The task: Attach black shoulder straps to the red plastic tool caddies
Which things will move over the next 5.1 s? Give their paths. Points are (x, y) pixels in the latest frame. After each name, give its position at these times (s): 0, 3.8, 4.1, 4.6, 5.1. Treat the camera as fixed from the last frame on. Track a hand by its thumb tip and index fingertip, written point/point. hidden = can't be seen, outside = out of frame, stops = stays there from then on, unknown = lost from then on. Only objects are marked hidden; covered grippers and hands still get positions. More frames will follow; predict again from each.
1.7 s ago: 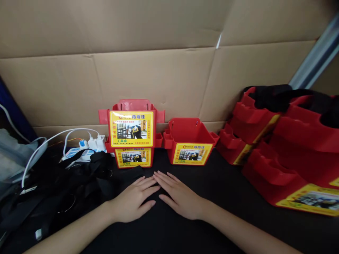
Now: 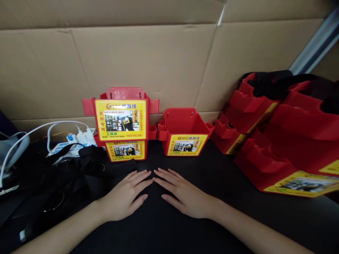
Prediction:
black shoulder strap: hidden (151, 142) (153, 144) (174, 114) (146, 143)
left hand: (145, 196)/(155, 181) (138, 148)/(134, 148) (146, 149)/(141, 149) (127, 139)/(119, 146) (148, 149)/(144, 151)
right hand: (164, 195)/(152, 178) (157, 142)/(152, 141) (154, 136)/(150, 135) (252, 88)/(256, 83) (153, 144)/(148, 143)

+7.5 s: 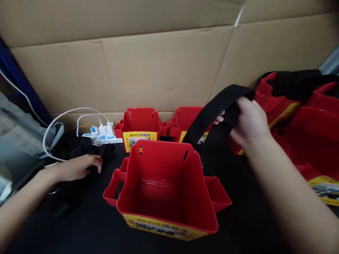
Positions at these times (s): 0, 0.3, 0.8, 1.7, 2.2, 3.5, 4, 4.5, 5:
black shoulder strap: (220, 103) (188, 111) (172, 106) (175, 136) (164, 131) (168, 137) (194, 147) (193, 144) (202, 162)
left hand: (89, 170)/(101, 175) (121, 138)/(128, 139) (141, 111)/(132, 117) (171, 142)/(173, 139) (125, 135)/(121, 138) (154, 133)/(152, 135) (174, 142)/(177, 137) (173, 150)/(184, 151) (174, 151)/(184, 152)
right hand: (227, 94)/(229, 106) (198, 113)/(200, 111) (212, 111)/(207, 107) (171, 133)/(169, 132) (205, 125)/(202, 126) (186, 141)/(179, 136) (198, 146)/(179, 141) (191, 145)/(185, 149) (188, 151)/(184, 154)

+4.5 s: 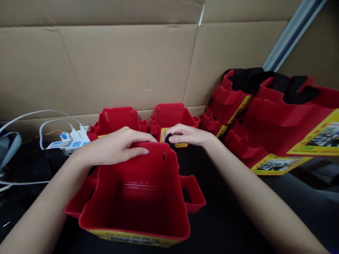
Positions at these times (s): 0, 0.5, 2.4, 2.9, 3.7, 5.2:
red plastic tool caddy: (136, 193) (135, 193) (161, 190) (161, 189) (161, 188) (158, 184)
black shoulder strap: (170, 140) (178, 157) (144, 200) (152, 202) hidden (153, 140)
left hand: (148, 149)/(160, 149) (149, 150)/(160, 149) (126, 184)/(139, 145) outside unknown
right hand: (167, 142)/(163, 146) (165, 148)/(162, 151) (167, 155)/(166, 157) (171, 156)/(167, 156) (168, 158)/(163, 159) (164, 156)/(151, 139)

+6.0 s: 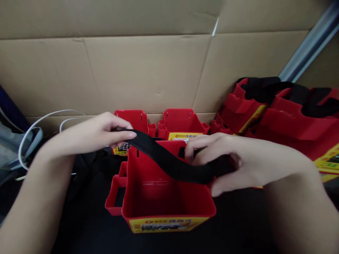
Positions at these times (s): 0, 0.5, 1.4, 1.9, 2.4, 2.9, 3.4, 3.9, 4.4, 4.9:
red plastic tool caddy: (166, 188) (166, 188) (166, 188) (166, 188) (160, 186) (163, 189) (162, 190) (159, 191) (169, 190) (175, 191)
black shoulder strap: (167, 162) (169, 148) (158, 148) (146, 151) (152, 175) (148, 181) (149, 186) (155, 190) (163, 201) (145, 203)
left hand: (136, 139)/(129, 148) (125, 131)/(125, 135) (139, 145)/(135, 152) (137, 146)/(137, 148) (132, 146)/(127, 150) (135, 148)/(135, 154) (136, 149)/(133, 155) (139, 146)/(143, 146) (122, 135)/(135, 123) (114, 124)/(119, 116)

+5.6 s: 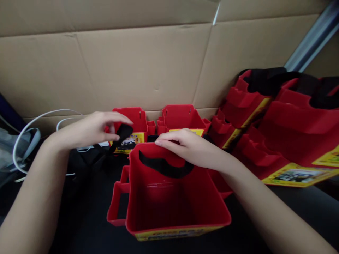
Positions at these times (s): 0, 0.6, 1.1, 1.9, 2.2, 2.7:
red plastic tool caddy: (174, 192) (175, 193) (174, 192) (177, 200) stops
black shoulder strap: (164, 167) (151, 161) (154, 156) (135, 127) (130, 124) (122, 134)
left hand: (120, 136)/(132, 125) (114, 139)/(127, 136) (118, 130)/(122, 131) (139, 125)/(139, 123) (115, 122)/(121, 120) (136, 113)/(138, 113)
right hand: (159, 139)/(162, 152) (157, 158)/(156, 152) (165, 156)/(154, 150) (138, 129)/(142, 123) (140, 131)/(138, 123) (136, 88)/(126, 109)

